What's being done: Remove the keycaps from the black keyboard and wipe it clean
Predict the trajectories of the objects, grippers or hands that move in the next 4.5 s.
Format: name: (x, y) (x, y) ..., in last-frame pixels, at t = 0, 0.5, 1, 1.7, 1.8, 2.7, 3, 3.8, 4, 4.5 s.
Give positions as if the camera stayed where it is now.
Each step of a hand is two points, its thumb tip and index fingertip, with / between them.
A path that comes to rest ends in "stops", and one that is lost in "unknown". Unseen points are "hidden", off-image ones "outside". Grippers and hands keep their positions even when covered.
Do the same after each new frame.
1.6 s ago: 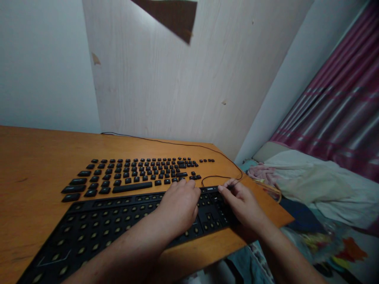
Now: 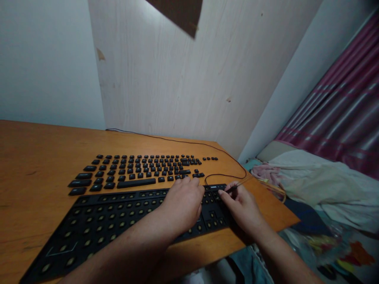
black keycap puller with wire loops: (232, 189) (233, 190) (230, 191) (232, 192) (235, 192) (228, 182) (229, 184) (224, 176) (222, 166) (214, 164)
small black keycap: hidden hidden hidden hidden hidden (206, 186) (205, 185) (212, 172) (213, 165) (206, 164)
left hand: (198, 200)/(199, 199) (199, 201)/(200, 200) (199, 201)/(200, 199) (199, 200)/(200, 200) (199, 200)/(200, 199) (209, 190)/(210, 188) (206, 191)/(204, 186) (201, 189)/(201, 183) (200, 192)/(203, 191) (201, 195)/(205, 195)
right hand: (221, 192)/(225, 192) (224, 189)/(228, 191) (221, 192)/(224, 193) (223, 193)/(225, 197) (223, 192)/(225, 198) (213, 183)/(215, 186) (216, 183)/(212, 182) (215, 176)/(212, 171) (215, 168)/(214, 165) (208, 166)/(206, 164)

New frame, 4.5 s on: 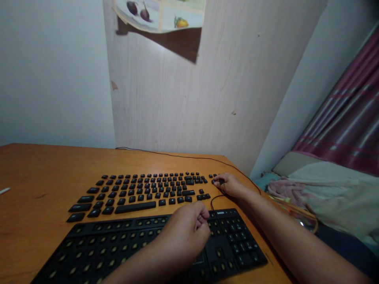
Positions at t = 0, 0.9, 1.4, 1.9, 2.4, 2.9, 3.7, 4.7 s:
left hand: (205, 225)/(210, 225) (205, 225)/(210, 225) (203, 228)/(209, 225) (202, 229)/(208, 226) (203, 230)/(209, 226) (202, 230)/(209, 225) (198, 222)/(202, 219) (199, 225)/(203, 221)

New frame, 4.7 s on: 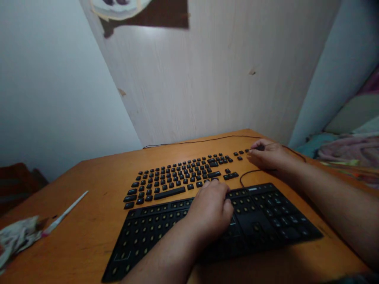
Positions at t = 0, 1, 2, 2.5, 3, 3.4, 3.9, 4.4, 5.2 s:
black keycap puller with wire loops: hidden (259, 135) (285, 183) (280, 186) (277, 186) (280, 188) (284, 189) (292, 189) (255, 183)
left hand: (224, 201)/(229, 198) (235, 206)/(230, 195) (234, 205)/(228, 200) (235, 205)/(228, 200) (235, 205)/(229, 200) (235, 205)/(229, 200) (236, 205)/(228, 198) (236, 206)/(229, 198) (234, 188)/(233, 182)

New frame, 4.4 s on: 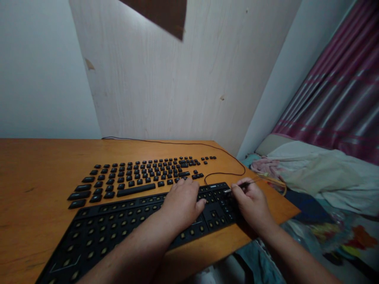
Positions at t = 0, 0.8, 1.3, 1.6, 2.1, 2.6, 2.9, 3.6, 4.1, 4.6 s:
black keycap puller with wire loops: (242, 187) (222, 180) (226, 182) (217, 188) (221, 181) (219, 162) (216, 161) stops
small black keycap: hidden (203, 181) (201, 183) (202, 182) (207, 179) (212, 162) (209, 162) stops
left hand: (204, 200)/(199, 195) (206, 184)/(205, 180) (202, 188)/(201, 181) (202, 188)/(201, 182) (204, 187)/(201, 181) (205, 188)/(202, 186) stops
right hand: (233, 184)/(236, 186) (212, 179)/(211, 183) (215, 181)/(211, 176) (207, 190)/(206, 183) (213, 183)/(209, 179) (215, 163)/(212, 162) (211, 163)/(209, 162) (211, 163)/(208, 162) (211, 163)/(208, 162) (212, 162)/(210, 159)

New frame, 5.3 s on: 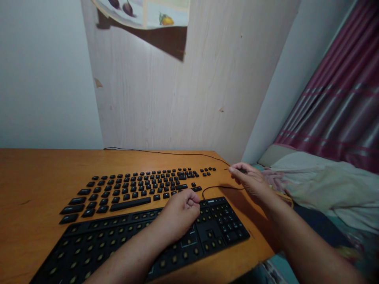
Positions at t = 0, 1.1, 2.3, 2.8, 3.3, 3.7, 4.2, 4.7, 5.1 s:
black keycap puller with wire loops: (241, 170) (242, 200) (244, 205) (248, 200) (225, 201) (226, 199) (215, 207) (224, 185) (222, 172)
small black keycap: hidden hidden hidden hidden (202, 203) (200, 202) (199, 203) (211, 183) (215, 173)
left hand: (201, 207)/(200, 206) (200, 210)/(202, 209) (197, 216)/(203, 213) (200, 215)/(205, 212) (206, 206)/(205, 201) (199, 208)/(200, 201) (199, 206)/(199, 198) (197, 199)/(195, 192) (198, 198)/(195, 195)
right hand: (231, 169)/(231, 171) (231, 201)/(234, 205) (235, 202)/(238, 208) (237, 197)/(240, 202) (213, 197)/(215, 202) (216, 198)/(213, 195) (207, 210)/(201, 203) (216, 187)/(214, 183) (217, 175)/(216, 174)

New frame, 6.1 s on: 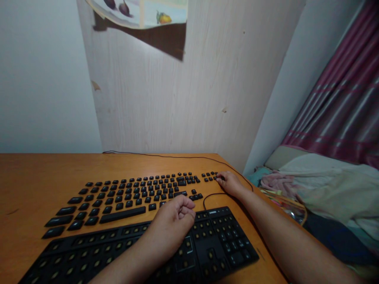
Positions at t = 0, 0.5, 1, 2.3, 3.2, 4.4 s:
black keycap puller with wire loops: (222, 177) (222, 178) (235, 172) (244, 225) (238, 224) (247, 230)
left hand: (197, 213)/(195, 211) (198, 213)/(196, 211) (198, 214)/(196, 212) (195, 224)/(201, 222) (197, 225)/(201, 223) (206, 249)/(209, 239)
right hand: (218, 179)/(216, 178) (218, 179)/(216, 178) (227, 171)/(226, 173) (230, 222)/(236, 233) (225, 222)/(230, 231) (233, 223)/(238, 230)

